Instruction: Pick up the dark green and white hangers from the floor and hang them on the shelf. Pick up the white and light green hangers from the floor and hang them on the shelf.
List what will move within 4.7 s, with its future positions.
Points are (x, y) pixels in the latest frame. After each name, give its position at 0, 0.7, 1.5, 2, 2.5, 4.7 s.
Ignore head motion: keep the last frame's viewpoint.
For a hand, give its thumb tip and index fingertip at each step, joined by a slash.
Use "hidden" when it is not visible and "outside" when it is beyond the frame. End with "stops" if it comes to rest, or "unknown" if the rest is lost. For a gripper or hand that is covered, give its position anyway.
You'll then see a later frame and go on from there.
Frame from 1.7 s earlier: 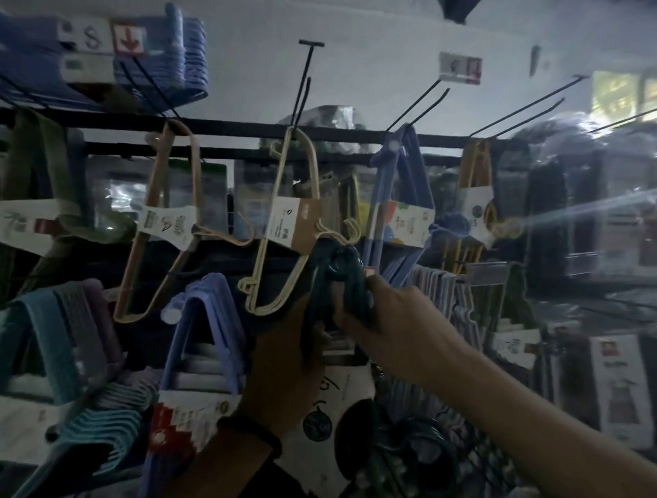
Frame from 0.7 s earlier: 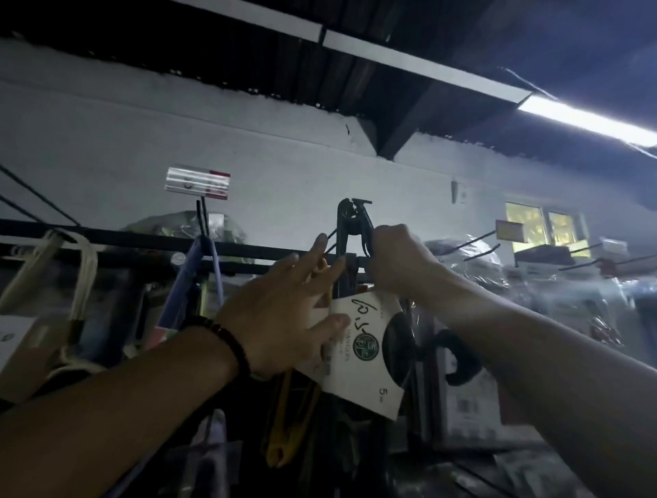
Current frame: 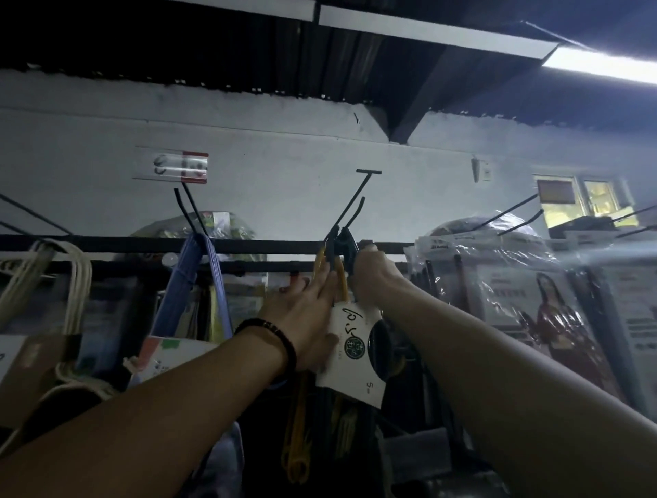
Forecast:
dark green hanger bundle: (351, 349) (340, 353) (317, 432) hidden hidden hidden
left hand: (338, 333)/(337, 264) (321, 386)/(318, 319) unknown
right hand: (354, 275)/(364, 270) (354, 314)/(360, 303) unknown

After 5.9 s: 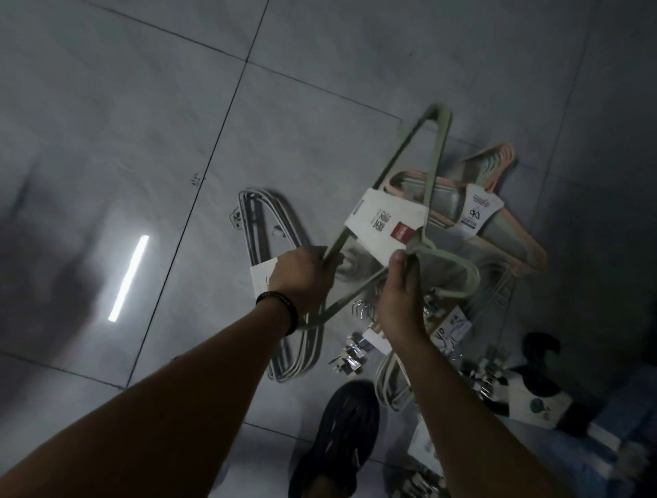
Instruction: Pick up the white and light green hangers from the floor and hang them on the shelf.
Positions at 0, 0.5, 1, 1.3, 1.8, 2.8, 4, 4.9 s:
light green hanger bundle: (388, 226) (297, 263) (292, 261) (293, 257) outside hidden hidden hidden
silver-white hanger bundle with brown label: (277, 279) (277, 279) (265, 286) (262, 293) hidden hidden hidden hidden
left hand: (339, 254)/(330, 267) (275, 310)/(269, 315) (273, 254)/(274, 279) (283, 264)/(275, 271) unknown
right hand: (397, 254)/(395, 251) (311, 285)/(308, 280) (293, 252)/(290, 276) (301, 264)/(297, 285) unknown

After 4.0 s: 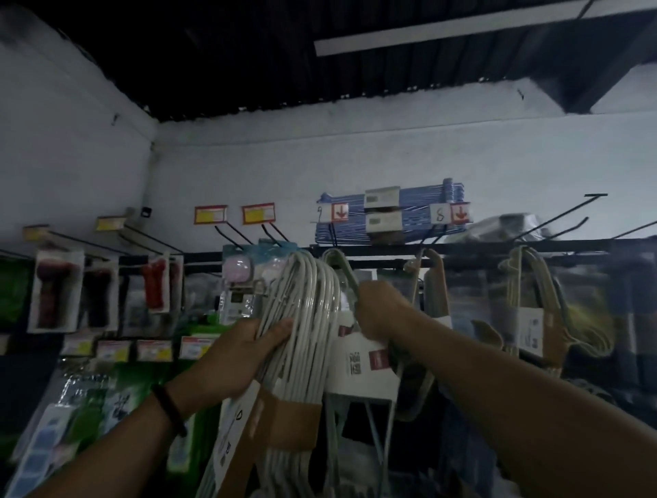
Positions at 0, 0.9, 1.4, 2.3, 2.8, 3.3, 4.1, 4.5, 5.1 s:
light green hanger bundle: (361, 365) (343, 317) (342, 332) (331, 331) stops
silver-white hanger bundle with brown label: (272, 421) (297, 367) (298, 377) (498, 362) outside outside (579, 335) (578, 332) outside
left hand: (290, 315)/(303, 332) (299, 276)/(311, 289) (296, 294)/(306, 305) (456, 270)/(456, 296) (632, 286)/(631, 303) outside/(652, 247) (543, 334)/(551, 295) (559, 343)/(540, 303) outside
right hand: (359, 309)/(363, 309) (332, 270)/(336, 269) (351, 307)/(357, 296) (491, 267)/(506, 273) outside (637, 244)/(636, 236) (569, 278)/(571, 285) (577, 290)/(597, 300) outside

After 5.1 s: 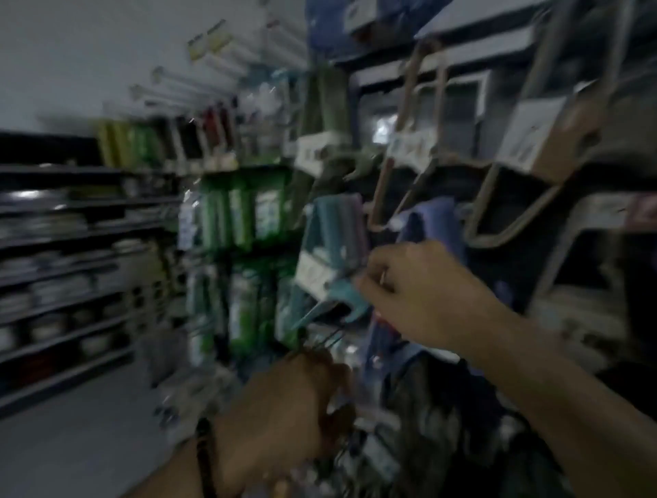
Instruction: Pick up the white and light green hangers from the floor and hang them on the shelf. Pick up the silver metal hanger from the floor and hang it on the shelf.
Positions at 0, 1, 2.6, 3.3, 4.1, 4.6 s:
left hand: (360, 405)/(344, 393) outside outside outside outside outside
right hand: (352, 274)/(380, 296) outside outside outside outside outside

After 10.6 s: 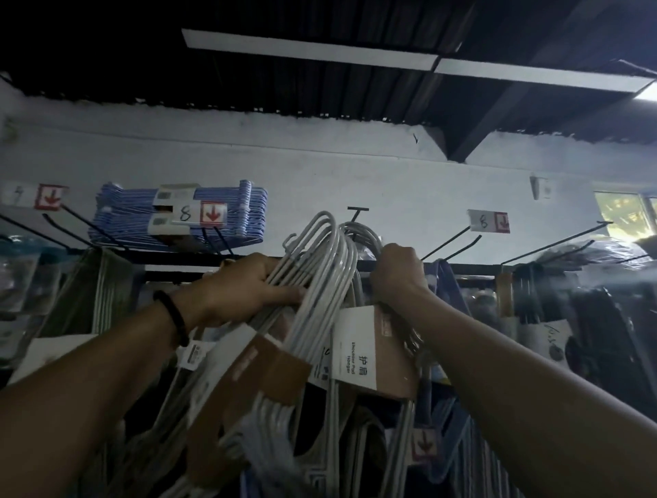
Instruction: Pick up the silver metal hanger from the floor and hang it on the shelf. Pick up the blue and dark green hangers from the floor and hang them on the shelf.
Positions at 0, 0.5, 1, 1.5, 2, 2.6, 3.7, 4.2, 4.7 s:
silver metal hanger bundle with brown label: (373, 351) (342, 361) (345, 300) hidden hidden hidden hidden hidden hidden
silver metal hanger bundle with brown label: (244, 395) (255, 386) (314, 373) (356, 354) (350, 366) (344, 390) hidden hidden hidden
left hand: (309, 292)/(312, 291) (295, 292)/(297, 294) (315, 271)/(315, 287) (346, 287)/(327, 265) (350, 353)/(343, 304) outside unknown
right hand: (382, 271)/(384, 268) (358, 294)/(366, 288) (345, 219)/(350, 252) (371, 257)/(375, 248) (365, 283)/(372, 265) (302, 336)/(315, 351) unknown

